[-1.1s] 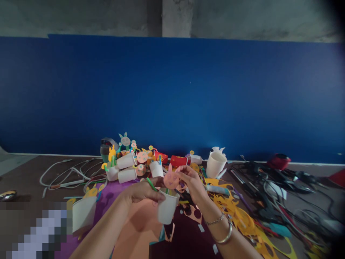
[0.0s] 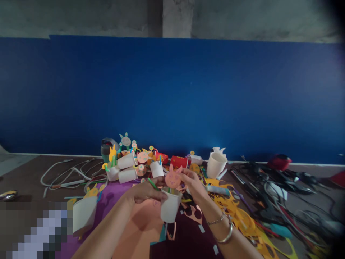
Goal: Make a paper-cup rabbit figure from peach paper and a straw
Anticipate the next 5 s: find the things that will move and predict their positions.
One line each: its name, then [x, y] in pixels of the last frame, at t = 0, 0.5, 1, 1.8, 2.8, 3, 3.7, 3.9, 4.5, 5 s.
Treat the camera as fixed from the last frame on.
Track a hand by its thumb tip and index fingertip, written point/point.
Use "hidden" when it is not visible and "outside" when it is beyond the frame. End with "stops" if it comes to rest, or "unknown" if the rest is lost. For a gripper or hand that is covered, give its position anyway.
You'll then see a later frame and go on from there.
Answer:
white paper cup with peach rabbit head and straw: [170, 206] [171, 205] [170, 201] [155, 212] [160, 213] stops
thin white tape roll: hidden hidden hidden [198, 189] [191, 186] [190, 186] [176, 173] stops
small peach paper cutout: [179, 170] [178, 169] [177, 170] hidden [171, 178] [169, 178] hidden hidden hidden hidden
left hand: [166, 199]/[172, 183] [167, 199]/[173, 182] [167, 193]/[171, 181] [156, 202]/[160, 194] [174, 181]/[175, 178] [169, 176]/[171, 174] [174, 180]/[173, 180] [174, 179]/[172, 178] [172, 177]/[172, 180] [171, 176]/[171, 180]
right hand: [177, 173]/[175, 175] [176, 173]/[176, 179] [178, 170]/[174, 176] [174, 196]/[173, 193] [189, 190]/[189, 190] [198, 195]/[195, 193] [176, 184]/[175, 186] [176, 183]/[175, 185] [175, 179]/[174, 185] [175, 179]/[172, 185]

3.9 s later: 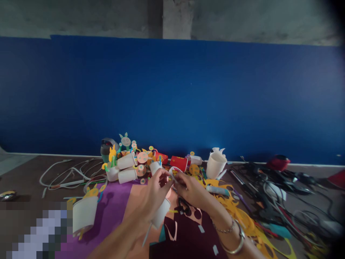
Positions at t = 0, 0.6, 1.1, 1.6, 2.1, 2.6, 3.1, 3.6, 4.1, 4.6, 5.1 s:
thin white tape roll: [176, 173] [175, 176] [175, 174] [175, 175] [186, 172] [192, 179] [200, 189] stops
left hand: [174, 179]/[172, 178] [172, 177]/[172, 180] [171, 176]/[171, 180] [171, 178]/[172, 182] [169, 173]/[168, 179] [170, 174]/[169, 177] [165, 173]/[168, 170] [170, 175]/[173, 176] [172, 177]/[172, 178] [172, 177]/[174, 178] [173, 175]/[177, 178]
right hand: [176, 183]/[175, 185] [175, 179]/[174, 185] [175, 179]/[172, 185] [176, 179]/[174, 188] [185, 177]/[185, 184] [175, 174]/[174, 178] [175, 180]/[173, 182] [171, 184]/[169, 187] stops

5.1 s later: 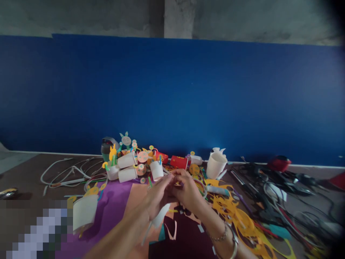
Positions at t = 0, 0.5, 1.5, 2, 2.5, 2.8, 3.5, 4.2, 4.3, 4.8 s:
white paper cup with peach rabbit head and straw: [161, 214] [161, 214] [161, 214] [161, 214] [161, 214] [161, 214] [161, 214] [161, 214] [158, 213] [163, 193]
left hand: [173, 174]/[177, 177] [176, 178]/[173, 186] [175, 177]/[174, 184] [171, 178]/[172, 184] [172, 178]/[173, 183] [171, 179]/[173, 184] [172, 178]/[173, 184] [170, 184]/[170, 186] [167, 195]/[171, 191] [165, 184]/[167, 185]
right hand: [171, 185]/[170, 186] [175, 174]/[175, 179] [177, 172]/[175, 177] [176, 175]/[173, 175] [175, 177]/[172, 180] [175, 178]/[172, 180] [179, 174]/[178, 177] [177, 175]/[176, 177] [177, 173]/[178, 177] [180, 174]/[183, 176]

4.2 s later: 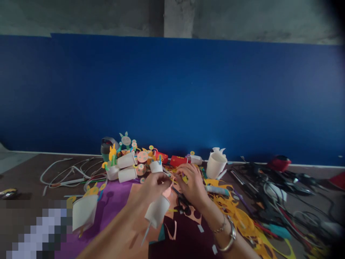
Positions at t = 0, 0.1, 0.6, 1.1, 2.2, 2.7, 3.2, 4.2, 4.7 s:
white paper cup with peach rabbit head and straw: [157, 211] [157, 213] [162, 194] [162, 187] [162, 186] [162, 186] [162, 186] [163, 186] [151, 183]
small peach paper cutout: [174, 175] [175, 174] [179, 173] [181, 173] [176, 171] [175, 173] [176, 174] [176, 175] [166, 171]
left hand: [169, 184]/[170, 186] [167, 195]/[170, 191] [165, 184]/[167, 185] [164, 179]/[162, 179] [162, 176]/[161, 177] [163, 177]/[161, 178] [163, 177]/[162, 178] [164, 178]/[164, 179] [153, 174]/[154, 173]
right hand: [176, 175]/[176, 177] [176, 173]/[178, 177] [180, 174]/[183, 176] [181, 172]/[182, 174] [176, 173]/[176, 171] [175, 173]/[174, 173] [174, 173]/[174, 177] [175, 172]/[174, 178] [154, 208]/[156, 205]

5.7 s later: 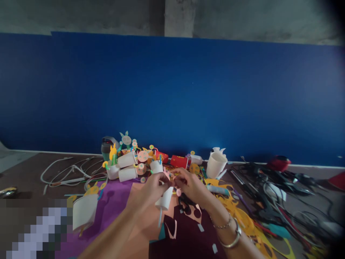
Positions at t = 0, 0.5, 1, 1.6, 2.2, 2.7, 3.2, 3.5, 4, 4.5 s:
thin white tape roll: [189, 182] [186, 179] [179, 169] [179, 169] [177, 169] [176, 170] [185, 166] hidden hidden hidden
small peach paper cutout: [172, 175] [171, 176] hidden hidden hidden hidden [163, 171] [167, 171] [166, 171] [170, 172]
left hand: [172, 181]/[169, 185] [175, 181]/[173, 185] [177, 192]/[179, 195] [176, 185]/[176, 188] [169, 183]/[172, 186] [168, 183]/[170, 186] [163, 173]/[159, 171] [167, 169]/[159, 165] [169, 171]/[164, 167] [173, 173]/[169, 169]
right hand: [179, 179]/[174, 175] [191, 183]/[189, 185] [180, 175]/[181, 177] [180, 176]/[180, 177] [178, 179]/[178, 181] [178, 181]/[179, 184] [185, 173]/[185, 176] [189, 179]/[189, 180] [183, 169]/[182, 173] [176, 174]/[175, 179]

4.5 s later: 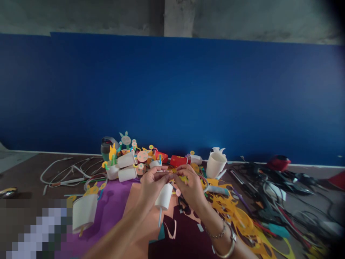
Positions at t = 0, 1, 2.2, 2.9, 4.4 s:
left hand: [173, 174]/[168, 169] [173, 176]/[168, 166] [171, 175]/[171, 179] [171, 178]/[174, 181] [175, 175]/[173, 180]

